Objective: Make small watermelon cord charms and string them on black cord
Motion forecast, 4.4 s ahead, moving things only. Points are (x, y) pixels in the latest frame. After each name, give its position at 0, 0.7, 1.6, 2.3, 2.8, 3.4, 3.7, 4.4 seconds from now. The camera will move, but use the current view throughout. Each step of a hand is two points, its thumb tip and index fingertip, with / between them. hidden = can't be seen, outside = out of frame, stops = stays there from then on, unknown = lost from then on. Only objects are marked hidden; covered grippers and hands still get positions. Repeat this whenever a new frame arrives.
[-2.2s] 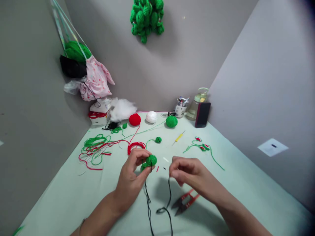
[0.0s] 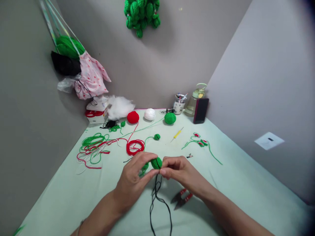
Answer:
small green crocheted watermelon ball: (157, 163) (149, 151) (152, 157) (154, 161) (153, 157) (152, 156) (153, 157) (155, 159)
long black yarn strand: (158, 199) (164, 200) (166, 198) (166, 195) stops
silver sewing needle: hidden (164, 154) (161, 167) (165, 162) (168, 157) (160, 169) stops
left hand: (155, 169)/(158, 159) (148, 152)/(148, 146) (154, 160)/(149, 153) (149, 168)/(150, 154) (153, 164)/(152, 155) (154, 160)/(148, 153) (155, 162)/(150, 154) (158, 162)/(151, 153)
right hand: (159, 171)/(164, 178) (167, 166)/(157, 168) (164, 170)/(165, 176) (156, 175)/(155, 174) (166, 167)/(167, 172) (163, 170)/(162, 177) (163, 171)/(163, 179) (159, 171)/(159, 177)

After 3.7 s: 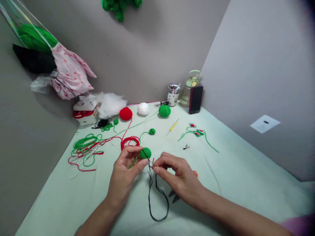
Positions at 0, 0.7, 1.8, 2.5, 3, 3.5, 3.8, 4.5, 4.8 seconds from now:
small green crocheted watermelon ball: (145, 154) (147, 155) (147, 156) (151, 162) (147, 159) (152, 164) (145, 152) (136, 152) (135, 152)
long black yarn strand: (159, 191) (160, 191) (159, 191) (157, 175) (155, 165) (194, 146) (154, 174) (160, 159) (151, 150)
left hand: (148, 159)/(142, 151) (150, 159)/(142, 149) (148, 162)/(145, 152) (150, 168)/(155, 158) (147, 164)/(150, 156) (150, 170)/(157, 162) (147, 158)/(148, 148) (139, 151)/(138, 146) (140, 153)/(137, 147)
right hand: (155, 168)/(157, 175) (152, 168)/(153, 174) (151, 162)/(154, 158) unknown

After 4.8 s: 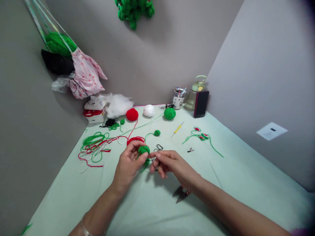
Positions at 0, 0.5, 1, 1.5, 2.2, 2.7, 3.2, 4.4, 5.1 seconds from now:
small green crocheted watermelon ball: (144, 151) (150, 154) (148, 150) (151, 152) (152, 154) (153, 154) (156, 159) (158, 164) (156, 162)
long black yarn strand: (158, 149) (161, 164) (159, 156) (159, 157) (157, 166) (158, 170) (161, 172) (191, 142) (166, 155)
silver sewing needle: hidden hidden hidden hidden hidden hidden (161, 156) (221, 99) (216, 105)
left hand: (148, 152)/(145, 146) (153, 154)/(152, 147) (150, 151)/(150, 145) (153, 155)/(153, 149) (154, 156)/(153, 150) (155, 157)/(153, 151) (160, 161)/(160, 156) (160, 164)/(164, 165) (158, 160)/(156, 161)
right hand: (155, 153)/(147, 162) (165, 152)/(159, 155) (159, 165)/(150, 170) (156, 170)/(153, 178) (156, 164)/(158, 173) (155, 167)/(159, 174) (161, 156)/(163, 160) (214, 109)/(223, 111) (171, 144)/(172, 149)

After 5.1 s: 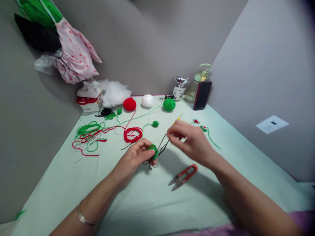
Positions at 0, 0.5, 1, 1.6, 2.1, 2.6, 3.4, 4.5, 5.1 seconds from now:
small green crocheted watermelon ball: (153, 152) (154, 155) (156, 153) (152, 148) (152, 148) (152, 150) (154, 153) (157, 154) (141, 142)
long black yarn strand: (163, 145) (189, 128) (175, 151) (162, 156) (161, 157) (160, 158) (162, 159) (163, 159) (158, 154)
silver sewing needle: (219, 94) (215, 98) (192, 120) (160, 151) (158, 150) hidden hidden hidden hidden
left hand: (155, 150)/(153, 152) (156, 153)/(155, 153) (155, 151)/(159, 149) (152, 148)/(155, 143) (155, 153)/(154, 144) (155, 152)/(155, 145) (149, 151)/(140, 158) (157, 155)/(154, 150) (143, 144)/(137, 142)
right hand: (169, 134)/(170, 140) (206, 106)/(207, 109) (191, 140)/(176, 127) (172, 149)/(166, 154) (166, 151)/(162, 156) (162, 148)/(161, 154) (159, 149)/(158, 152) (162, 148)/(160, 151) (189, 160)/(178, 169)

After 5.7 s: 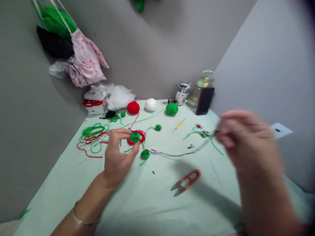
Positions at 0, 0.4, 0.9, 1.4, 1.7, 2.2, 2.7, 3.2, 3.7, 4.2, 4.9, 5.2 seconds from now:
small green crocheted watermelon ball: (135, 138) (153, 149) (145, 143) (158, 152) (160, 149) (157, 151) (150, 145) (151, 148) (148, 143) (146, 142) (92, 126) (136, 133)
long black yarn strand: (182, 154) (156, 158) (156, 169) (160, 173) (161, 171) (160, 172) (163, 166) (163, 165) (160, 162) (163, 162) (197, 117) (180, 149)
silver sewing needle: hidden hidden (159, 163) hidden hidden hidden (163, 143) (164, 144) (166, 139) (165, 145) hidden hidden
left hand: (135, 141)/(130, 138) (151, 155)/(153, 151) (145, 148)/(141, 145) (157, 155)/(157, 149) (153, 155)/(154, 140) (155, 156)/(156, 146) (148, 151)/(151, 139) (150, 155)/(149, 146) (149, 147)/(147, 139) (146, 143)/(142, 136) (93, 123)/(87, 124) (135, 134)/(131, 130)
right hand: (213, 126)/(202, 127) (160, 153)/(160, 158) (165, 179)/(168, 185) (160, 158)/(156, 150) (161, 154)/(158, 152) (160, 155)/(155, 154) (161, 152)/(162, 159) (163, 154)/(165, 162) (168, 149)/(160, 138) (170, 147)/(169, 153) outside/(307, 109) (249, 125)/(243, 132)

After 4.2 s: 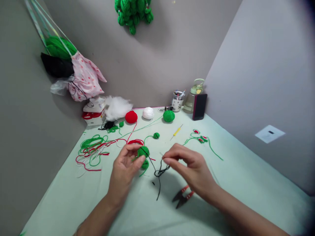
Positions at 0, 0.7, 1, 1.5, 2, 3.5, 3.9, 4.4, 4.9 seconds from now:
small green crocheted watermelon ball: (143, 153) (90, 139) (133, 144) (150, 157) (153, 160) (151, 158) (154, 161) (152, 162) (143, 154)
long black yarn strand: (159, 172) (191, 124) (176, 159) (164, 180) (164, 185) (159, 188) (162, 186) (169, 163) (190, 171)
silver sewing needle: (161, 155) hidden hidden hidden hidden (156, 164) hidden hidden hidden
left hand: (142, 153)/(139, 147) (92, 136)/(85, 137) (131, 145)/(128, 141) (151, 159)/(147, 153) (152, 161)/(150, 156) (154, 163)/(149, 154) (157, 168)/(155, 158) (151, 167)/(156, 160) (145, 159)/(145, 151)
right hand: (166, 157)/(165, 163) (301, 108)/(286, 115) (234, 134)/(231, 139) (161, 167)/(163, 173) (160, 168)/(162, 174) (156, 164)/(159, 163) (159, 161)/(159, 163) (201, 134)/(199, 142) (207, 125)/(199, 127)

